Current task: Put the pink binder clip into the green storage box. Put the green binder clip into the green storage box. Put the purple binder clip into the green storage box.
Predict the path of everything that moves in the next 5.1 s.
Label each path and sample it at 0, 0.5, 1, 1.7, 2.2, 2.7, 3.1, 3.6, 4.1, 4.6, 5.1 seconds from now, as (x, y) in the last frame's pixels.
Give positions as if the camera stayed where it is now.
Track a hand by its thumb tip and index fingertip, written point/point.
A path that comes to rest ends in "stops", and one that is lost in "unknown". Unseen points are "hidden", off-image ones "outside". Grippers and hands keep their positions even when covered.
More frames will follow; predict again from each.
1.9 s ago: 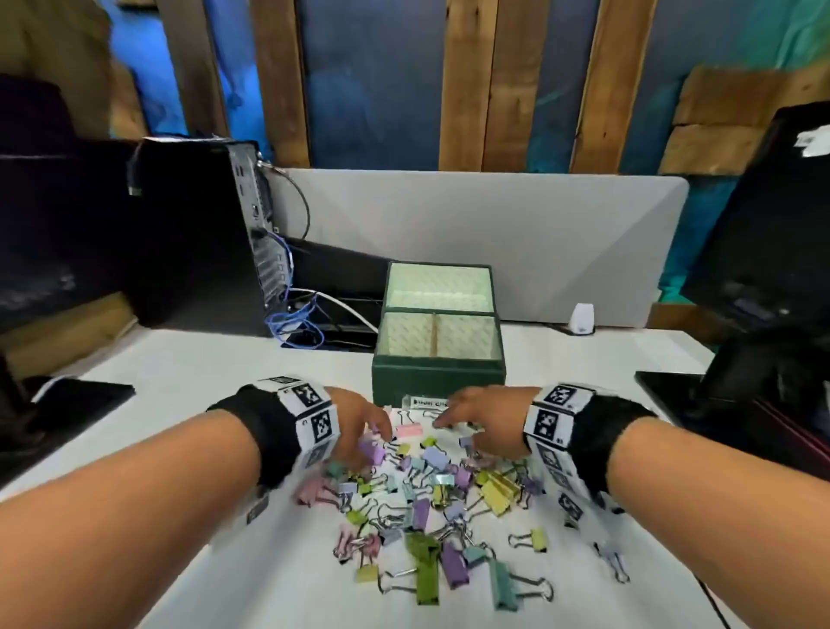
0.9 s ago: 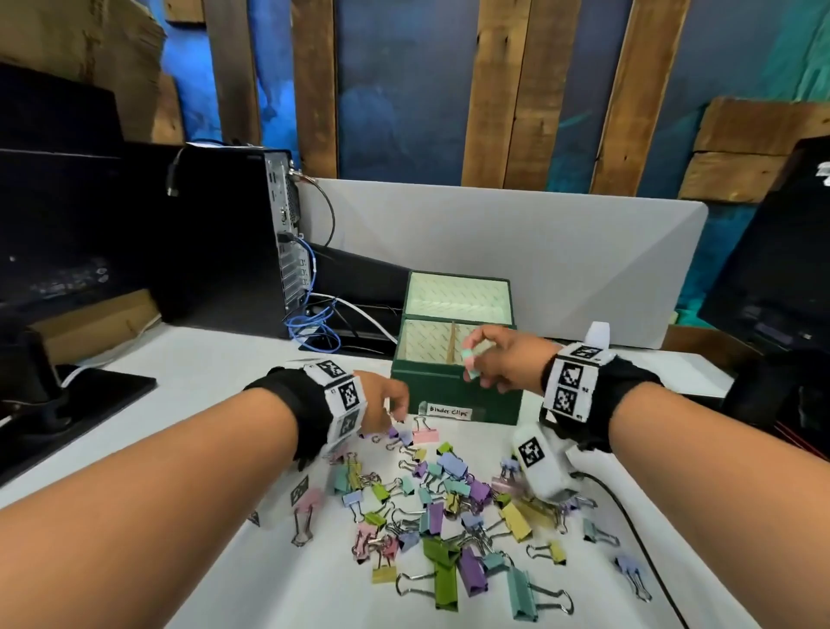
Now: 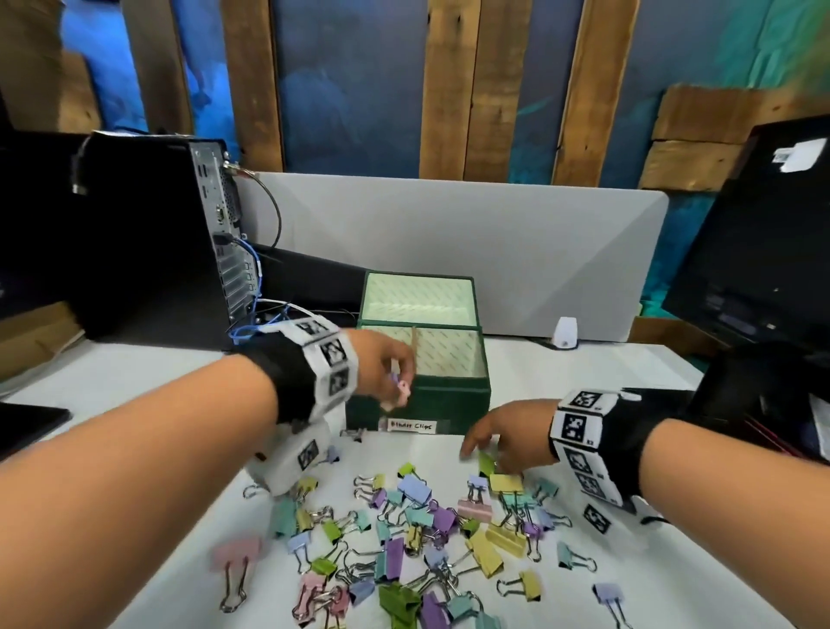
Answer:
small green binder clip: (486, 463) (487, 456) (429, 325) hidden hidden hidden hidden hidden hidden hidden hidden
small purple binder clip: hidden hidden (304, 436) (292, 448) (309, 460) (322, 467) (320, 467) (317, 467) (315, 467) (360, 386) hidden
left hand: (403, 401)/(409, 388) (400, 335)/(393, 316) (307, 444)/(314, 414) (285, 465)/(314, 447) (324, 506)/(327, 467) (321, 497)/(338, 475) (320, 491)/(328, 472) (319, 476)/(321, 462) (325, 457)/(328, 440) (355, 378)/(356, 364) (455, 351)/(449, 340)
right hand: (503, 461)/(461, 457) (494, 475)/(478, 456) (423, 342)/(416, 325) (345, 471)/(311, 445) (369, 507)/(332, 467) (372, 491)/(355, 483) (376, 512)/(339, 494) (394, 494)/(388, 487) (397, 491)/(395, 481) (434, 337)/(432, 332) (465, 432)/(454, 441)

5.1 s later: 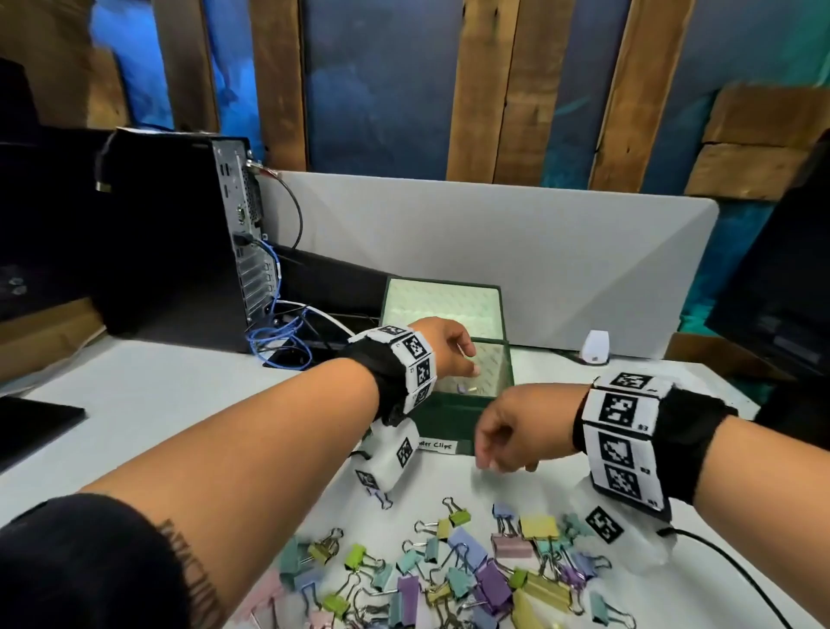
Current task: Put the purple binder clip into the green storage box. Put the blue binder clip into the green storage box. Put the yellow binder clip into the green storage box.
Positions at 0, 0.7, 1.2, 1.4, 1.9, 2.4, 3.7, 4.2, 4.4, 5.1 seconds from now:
left hand: (481, 368)/(474, 355) (364, 509)/(391, 492) (365, 519)/(402, 488) (373, 513)/(386, 503) (389, 489)/(412, 477) (319, 456)/(341, 440) (282, 505)/(288, 501) (294, 475)/(301, 475) (382, 391)/(388, 388) (502, 504)/(523, 483)
right hand: (491, 460)/(478, 468) (416, 563)/(383, 532) (433, 559)/(416, 557) (432, 544)/(425, 537) (480, 377)/(460, 368) (434, 517)/(405, 515) (447, 458)/(436, 457) (487, 379)/(475, 371) (510, 475)/(494, 467) (554, 553)/(526, 517)

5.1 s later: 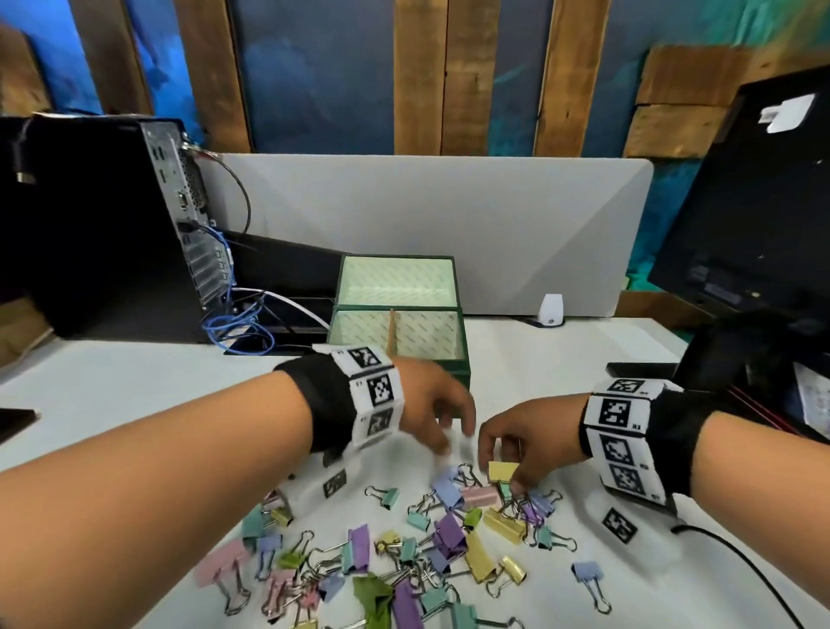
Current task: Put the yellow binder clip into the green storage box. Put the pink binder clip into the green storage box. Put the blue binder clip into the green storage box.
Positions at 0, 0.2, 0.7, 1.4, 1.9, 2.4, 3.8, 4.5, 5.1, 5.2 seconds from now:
yellow binder clip: (503, 471) (501, 435) (427, 279) hidden hidden hidden hidden hidden hidden hidden
blue binder clip: (447, 492) (447, 489) (439, 506) (385, 399) (348, 330) hidden hidden hidden hidden hidden
pink binder clip: (480, 495) (480, 495) (480, 495) (480, 495) (480, 495) (480, 495) (330, 313) hidden hidden hidden
yellow binder clip: (504, 525) (504, 525) (504, 525) (504, 525) (502, 475) (523, 486) (367, 293) hidden hidden hidden
left hand: (452, 453)/(473, 434) (435, 499)/(467, 482) (427, 511)/(443, 491) (385, 410)/(394, 399) (352, 343)/(349, 328) (423, 435)/(432, 418) (342, 330)/(339, 305) (383, 363)/(393, 322) (374, 514)/(423, 481) (376, 514)/(425, 483)
right hand: (504, 493)/(480, 466) (507, 444)/(482, 431) (423, 296)/(412, 272) (502, 460)/(474, 449) (507, 475)/(485, 466) (527, 502)/(510, 484) (376, 302)/(381, 287) (516, 457)/(497, 442) (371, 318)/(361, 281) (394, 328)/(377, 306)

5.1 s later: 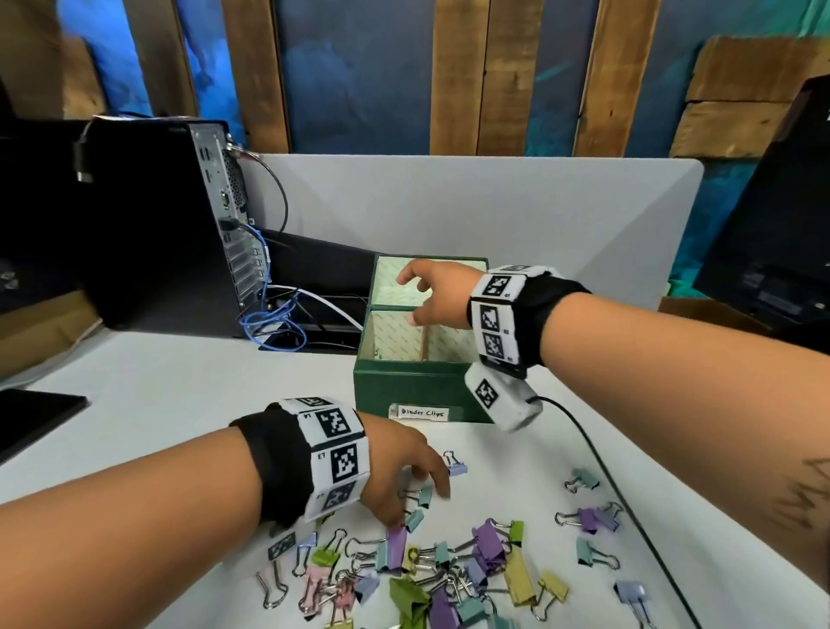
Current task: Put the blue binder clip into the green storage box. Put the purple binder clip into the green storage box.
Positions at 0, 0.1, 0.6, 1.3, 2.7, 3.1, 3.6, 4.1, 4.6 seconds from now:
small blue binder clip: (456, 467) (456, 467) (456, 467) (456, 486) hidden hidden hidden hidden hidden
small purple binder clip: (587, 520) (587, 520) (587, 520) (535, 473) hidden hidden hidden hidden hidden
small green binder clip: (516, 532) (516, 532) (516, 532) (516, 532) (516, 532) (512, 528) (513, 498) (490, 310) hidden
small teal binder clip: hidden hidden hidden (408, 510) (408, 510) (412, 512) (410, 486) (421, 375) (440, 308)
left hand: (409, 517)/(457, 486) (410, 516)/(459, 488) (442, 489)/(458, 452) (432, 482)/(452, 478) (467, 362)/(470, 348) (417, 522)/(438, 497) (402, 492)/(421, 491) (410, 380)/(417, 376) (439, 320)/(440, 312)
right hand: (407, 319)/(397, 282) (430, 330)/(413, 307) (603, 530)/(547, 480) (536, 493)/(531, 488) (535, 521)/(482, 488) (507, 543)/(472, 513) (516, 511)/(508, 500) (481, 324)/(482, 312) (509, 376)/(500, 367)

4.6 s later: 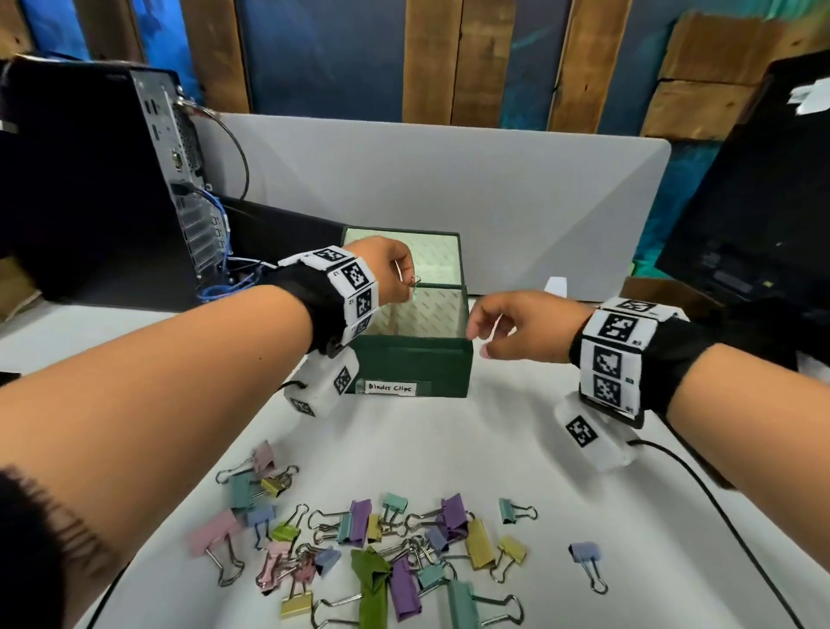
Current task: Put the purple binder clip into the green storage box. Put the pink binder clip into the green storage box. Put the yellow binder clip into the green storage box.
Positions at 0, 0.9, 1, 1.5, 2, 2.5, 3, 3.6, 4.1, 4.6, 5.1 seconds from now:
purple binder clip: (359, 520) (359, 520) (361, 518) (379, 490) (373, 345) (336, 293) (359, 279) hidden hidden hidden hidden
purple binder clip: (454, 512) (453, 511) (451, 502) (466, 433) (437, 398) (409, 240) hidden hidden hidden hidden hidden
small pink binder clip: (263, 458) (263, 458) (263, 458) (263, 458) (263, 458) (263, 458) (263, 458) (263, 458) (245, 424) (227, 389) (244, 376)
left hand: (409, 293)/(410, 285) (358, 551)/(385, 496) (352, 550)/(378, 498) (367, 507)/(389, 479) (366, 359)/(377, 344) (343, 304)/(338, 293) (370, 286)/(362, 272) (279, 448)/(305, 412) (259, 468)/(269, 457) (237, 387)/(239, 375) (254, 375)/(257, 363)
right hand: (478, 350)/(469, 341) (444, 546)/(424, 499) (449, 543)/(422, 500) (454, 459)/(447, 430) (439, 399)/(427, 394) (405, 235)/(390, 231) (402, 329)/(371, 323) (381, 481)/(344, 467) (317, 477)/(253, 473) (306, 461)/(293, 454) (320, 449)/(261, 424)

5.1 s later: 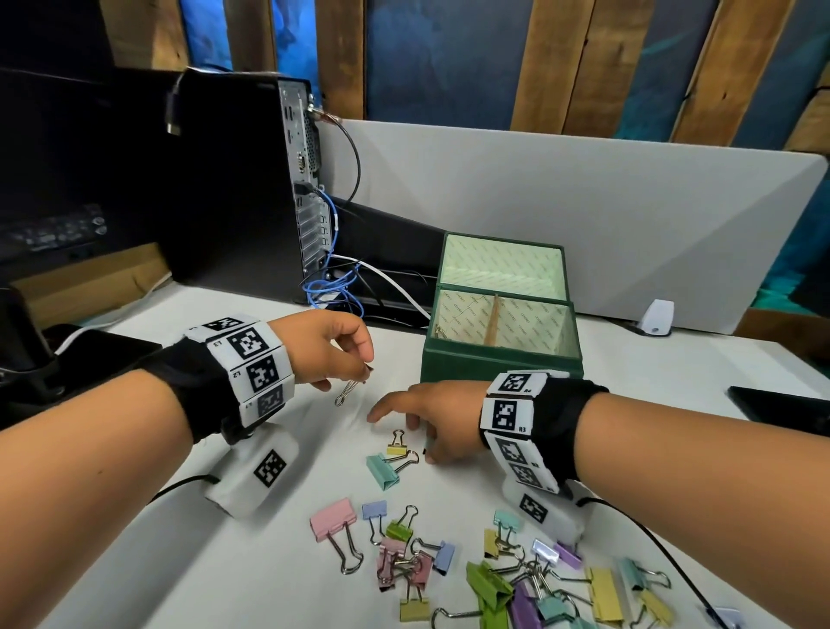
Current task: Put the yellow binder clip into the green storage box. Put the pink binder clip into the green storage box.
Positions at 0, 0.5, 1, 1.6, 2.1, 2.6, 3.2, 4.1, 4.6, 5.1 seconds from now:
small pink binder clip: (362, 372) (359, 373) (472, 298) hidden hidden hidden hidden hidden hidden hidden
small yellow binder clip: (397, 450) (431, 456) (540, 275) hidden hidden hidden hidden hidden hidden hidden
large pink binder clip: (332, 519) (332, 519) (332, 519) (332, 519) (345, 511) (345, 470) (417, 333) hidden hidden hidden
teal binder clip: (383, 471) (383, 471) (383, 471) (383, 471) (383, 471) (413, 434) hidden hidden hidden hidden
large green binder clip: outside outside outside outside outside outside outside outside outside (511, 588)
large purple binder clip: (525, 619) (525, 619) (525, 619) (525, 619) (525, 619) (525, 619) (525, 619) (526, 621) (526, 549) (528, 544)
left hand: (369, 371)/(374, 361) (362, 366)/(369, 359) (474, 306)/(482, 294) (399, 447)/(412, 424) (356, 542)/(347, 492) (334, 479)/(333, 458) (409, 346)/(400, 329) (407, 598)/(425, 494) (453, 602)/(465, 507) outside/(526, 494)
right hand: (423, 453)/(368, 420) (442, 453)/(427, 450) (524, 282)/(522, 273) (496, 324)/(490, 312) (416, 483)/(355, 457) (418, 436)/(396, 424) (482, 316)/(462, 302) outside/(430, 548) (578, 567)/(521, 477) outside/(578, 507)

